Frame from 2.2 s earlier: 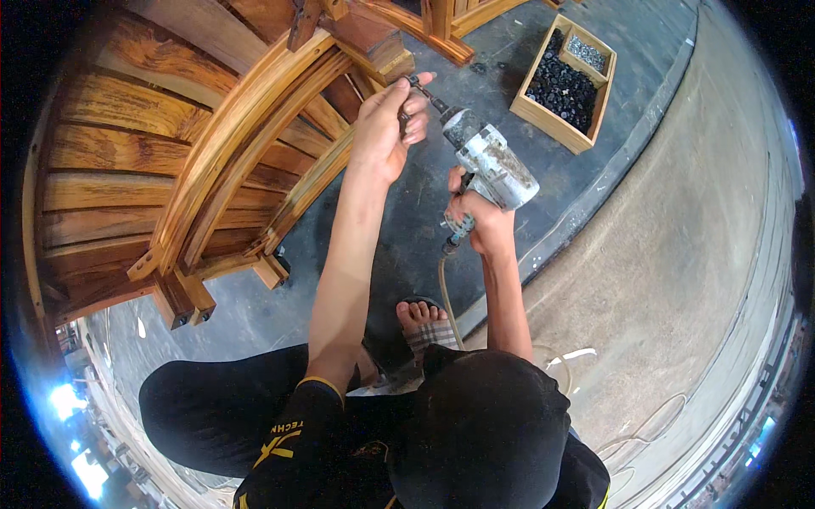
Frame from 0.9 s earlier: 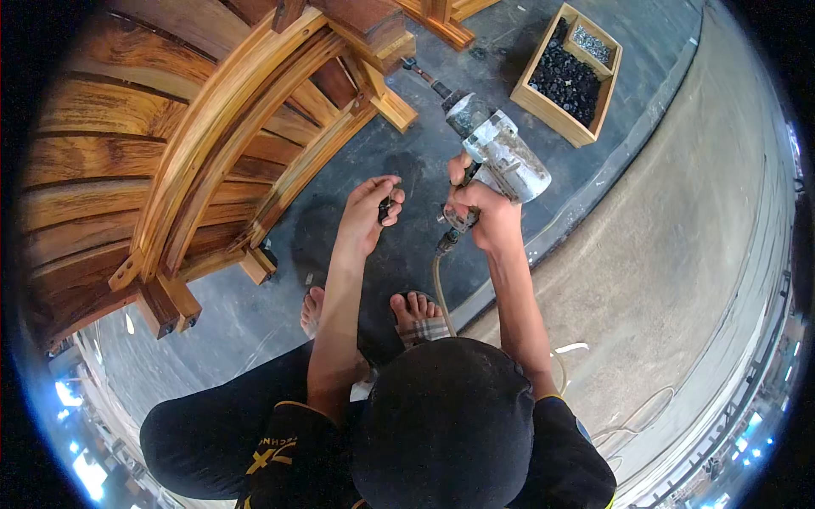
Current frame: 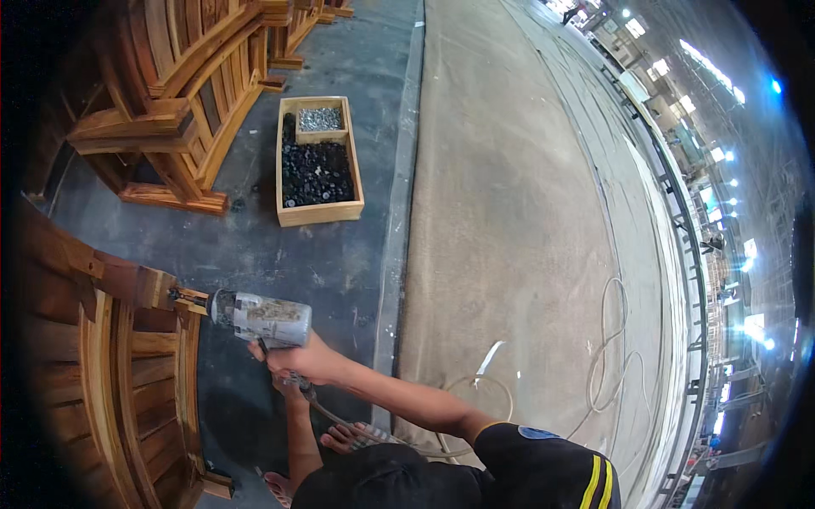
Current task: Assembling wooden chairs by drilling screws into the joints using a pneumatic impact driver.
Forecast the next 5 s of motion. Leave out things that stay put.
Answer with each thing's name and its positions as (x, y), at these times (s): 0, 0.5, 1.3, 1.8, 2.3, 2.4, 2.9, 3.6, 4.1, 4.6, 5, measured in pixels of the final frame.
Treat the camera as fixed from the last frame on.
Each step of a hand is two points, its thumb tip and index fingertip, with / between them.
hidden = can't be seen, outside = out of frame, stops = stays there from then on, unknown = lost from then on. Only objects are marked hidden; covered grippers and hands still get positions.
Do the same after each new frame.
silver pneumatic impact driver: (265, 319) (289, 294) (271, 298) (269, 299) (264, 296) (264, 296) (262, 298) (261, 301) (275, 351) (281, 343) (283, 338)
handful of black plastic foot pads: hidden hidden (263, 391) (251, 392) (246, 389) (246, 389) (239, 388) (227, 393) (196, 362) (204, 369) (219, 375)
left hand: (320, 351)/(316, 342) (300, 358)/(315, 364) (257, 377)/(264, 369) (238, 374)/(247, 369) (229, 372)/(240, 365) (227, 372)/(237, 366) (219, 375)/(228, 369) (206, 373)/(216, 369) (165, 332)/(185, 334) (176, 334)/(197, 330) (203, 360)/(210, 348)
right hand: (267, 363)/(248, 334) (286, 350)/(278, 336) (277, 353)/(261, 327) (274, 354)/(258, 328) (271, 348)/(253, 321) (271, 349)/(253, 322) (266, 349)/(252, 325) (263, 353)/(248, 331) (286, 397)/(267, 378) (290, 391)/(274, 372) (291, 384)/(273, 364)

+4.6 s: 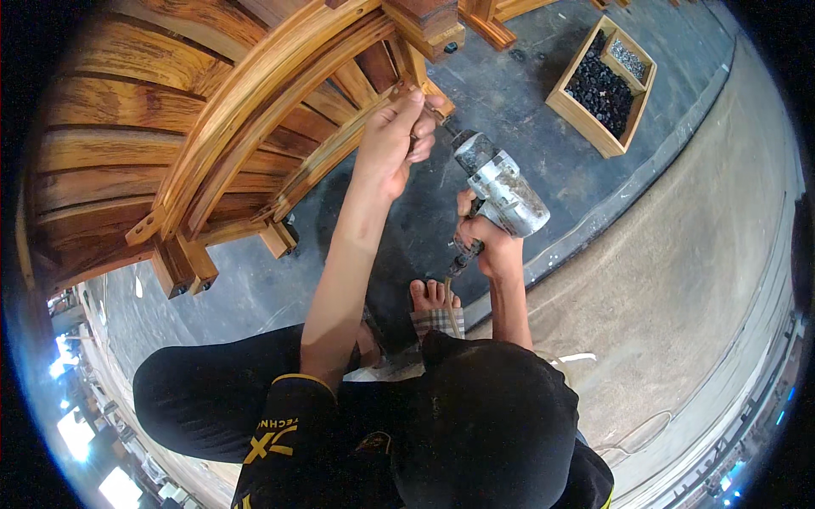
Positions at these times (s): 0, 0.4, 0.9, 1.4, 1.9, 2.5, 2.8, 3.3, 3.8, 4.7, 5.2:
silver pneumatic impact driver: (502, 188) (510, 185) (498, 196) (491, 195) (486, 200) (477, 199) (485, 199) (539, 156) (535, 139) (541, 133) (543, 132)
handful of black plastic foot pads: (413, 141) (404, 160) (390, 159) (386, 158) (384, 150) (381, 152) (397, 147) (449, 101) (435, 134) (414, 184) (429, 192)
round black plastic foot pad: hidden hidden hidden hidden hidden (385, 121) (400, 116) (459, 46) (446, 33) (450, 27) (453, 26)
left hand: (418, 92)/(440, 108) (405, 136)/(420, 134) (390, 129)/(405, 129) (392, 122)/(399, 128) (371, 112)/(396, 123) (367, 106)/(392, 120) (382, 101)/(404, 111) (449, 45)/(474, 52) (438, 35)/(462, 40) (413, 150)/(436, 148) (424, 142)/(453, 148)
right hand: (465, 229)/(469, 202) (475, 225)/(478, 196) (468, 241)/(465, 212) (460, 240)/(459, 212) (457, 247)/(455, 213) (451, 243)/(451, 214) (458, 242)/(457, 211) (494, 198)/(497, 169) (493, 182)/(497, 153) (503, 180)/(503, 147) (503, 176)/(503, 149)

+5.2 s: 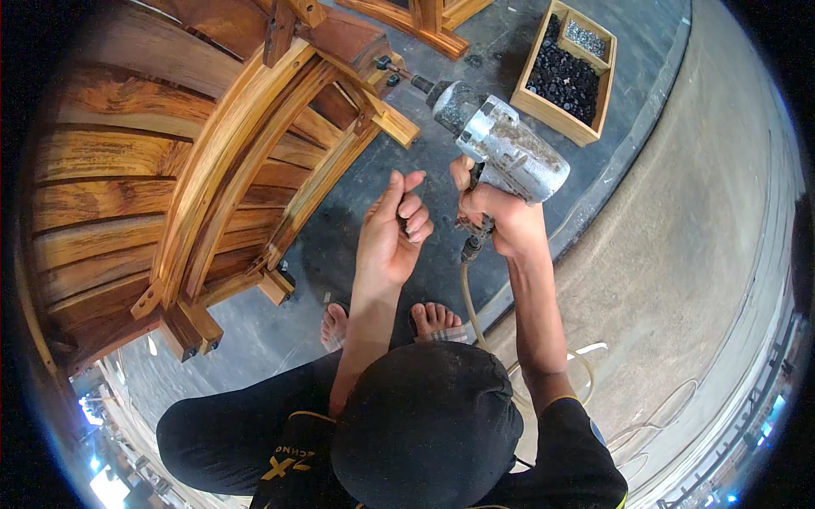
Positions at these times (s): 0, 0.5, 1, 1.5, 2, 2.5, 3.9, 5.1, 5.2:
silver pneumatic impact driver: (502, 145) (494, 145) (497, 142) (498, 139) (488, 212) (537, 219) (542, 238) (505, 236) (500, 231)
handful of black plastic foot pads: (402, 225) (382, 212) (377, 218) (365, 227) hidden hidden (421, 187) hidden hidden
left hand: (389, 177)/(418, 176) (370, 180)/(395, 173) (359, 180)/(384, 175) (343, 178)/(370, 177) (355, 95)/(390, 107) (428, 93)/(457, 121) (426, 145)/(440, 143) (392, 129)/(414, 149) (388, 127)/(411, 147)
right hand: (469, 198)/(464, 172) (460, 202)/(459, 172) (462, 199)/(462, 164) (460, 199)/(460, 163) (455, 262)/(453, 233) (498, 264)/(498, 236) (499, 269)/(503, 253) (486, 273)/(480, 253) (483, 270)/(479, 251)

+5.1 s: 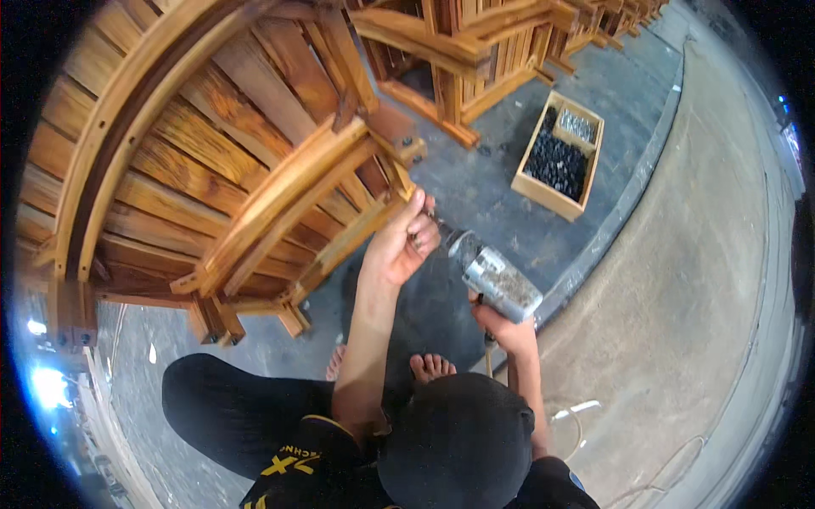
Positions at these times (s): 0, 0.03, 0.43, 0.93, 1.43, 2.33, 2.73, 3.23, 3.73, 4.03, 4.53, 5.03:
silver pneumatic impact driver: (494, 277) (490, 273) (495, 227) (538, 121) (528, 66) (532, 51) (558, 39) (570, 21) (583, 22) (584, 20) (577, 20) (571, 32)
handful of black plastic foot pads: hidden hidden (391, 186) (383, 67) (380, 53) (375, 31) (434, 118) (480, 250) (463, 221) (460, 230) (458, 223) (457, 220)
left hand: (415, 187)/(429, 203) (412, 185)/(427, 202) (401, 125)/(419, 146) outside/(443, 0) outside outside (442, 55)/(468, 55) (488, 229)/(503, 229) (469, 207)/(482, 203) (467, 209)/(481, 211) (463, 196)/(475, 205) (462, 194)/(476, 201)
right hand: (478, 308)/(474, 291) (476, 305)/(472, 288) (475, 268)/(472, 253) (492, 179)/(487, 144) (486, 130)/(478, 93) (488, 119)/(487, 66) (513, 121)/(510, 69) (543, 129)/(535, 71) (551, 125)/(543, 66) (558, 126)/(545, 69) (548, 127)/(539, 67) (535, 128)/(519, 73)

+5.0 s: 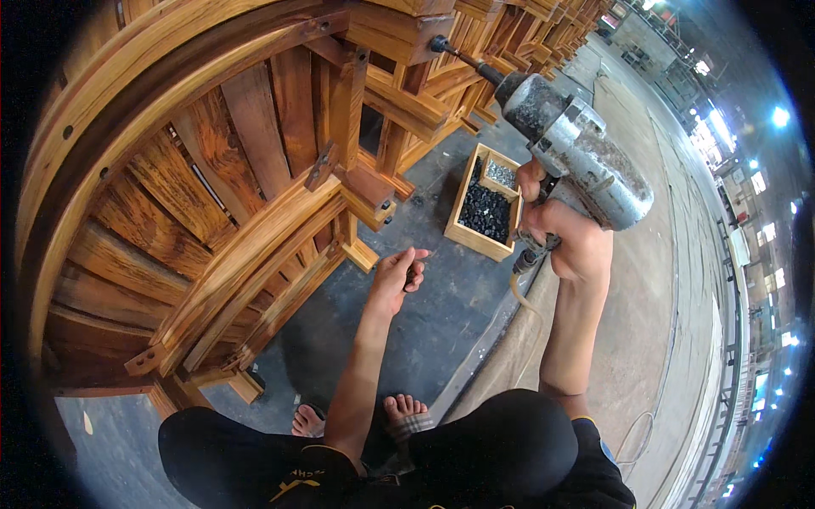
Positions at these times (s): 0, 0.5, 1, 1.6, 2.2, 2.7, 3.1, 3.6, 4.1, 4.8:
silver pneumatic impact driver: (578, 153) (573, 147) (571, 139) (572, 138) (558, 175) (499, 290) (509, 286) (528, 286) (515, 302) (490, 308)
handful of black plastic foot pads: (410, 276) (432, 270) hidden hidden (427, 252) (415, 237) (425, 251) (411, 262) (423, 255) (409, 261)
left hand: (414, 252)/(427, 257) (432, 243)/(446, 248) (419, 236)/(433, 239) (428, 239)/(436, 239) (423, 221)/(438, 226) (408, 187)/(425, 204) (426, 198)/(447, 207) (406, 243)/(417, 238) (417, 230)/(433, 233) (410, 220)/(424, 234)
right hand: (538, 219)/(534, 178) (538, 216)/(537, 178) (537, 208)/(533, 163) (533, 202)/(532, 166) (520, 240)/(519, 207) (482, 327)/(485, 299) (479, 319)/(479, 302) (493, 328)/(496, 303) (485, 336)/(485, 316) (470, 340)/(469, 320)

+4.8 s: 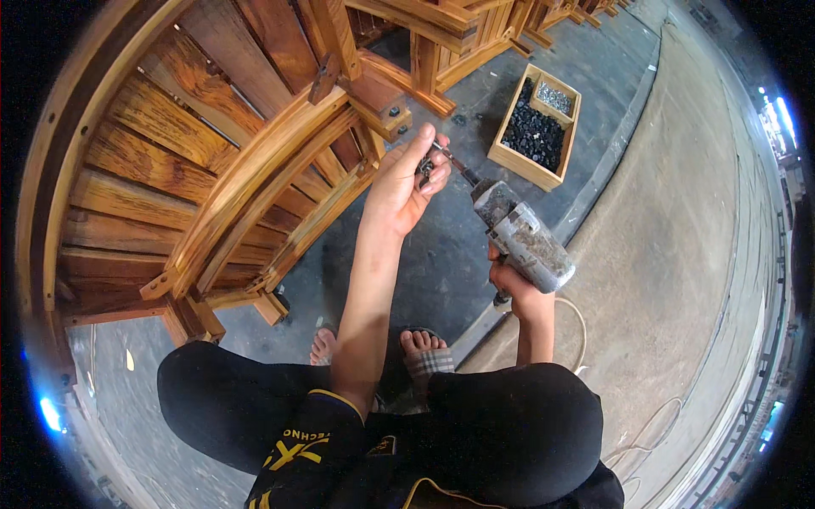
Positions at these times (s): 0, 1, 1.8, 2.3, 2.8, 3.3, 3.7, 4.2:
silver pneumatic impact driver: (523, 238) (529, 225) (602, 47) (621, 18) outside outside outside outside
handful of black plastic foot pads: (425, 172) (413, 168) outside outside outside outside outside (424, 193)
round black plastic foot pad: (433, 146) hidden outside outside outside outside outside outside
left hand: (425, 125)/(446, 143) (431, 128)/(443, 143) outside outside outside outside outside (419, 174)/(425, 163)
right hand: (496, 272)/(498, 249) (510, 266)/(508, 238) (557, 112)/(551, 64) (569, 88)/(568, 24) (560, 66)/outside (563, 60)/outside (567, 59)/(559, 2) (595, 59)/(581, 0)

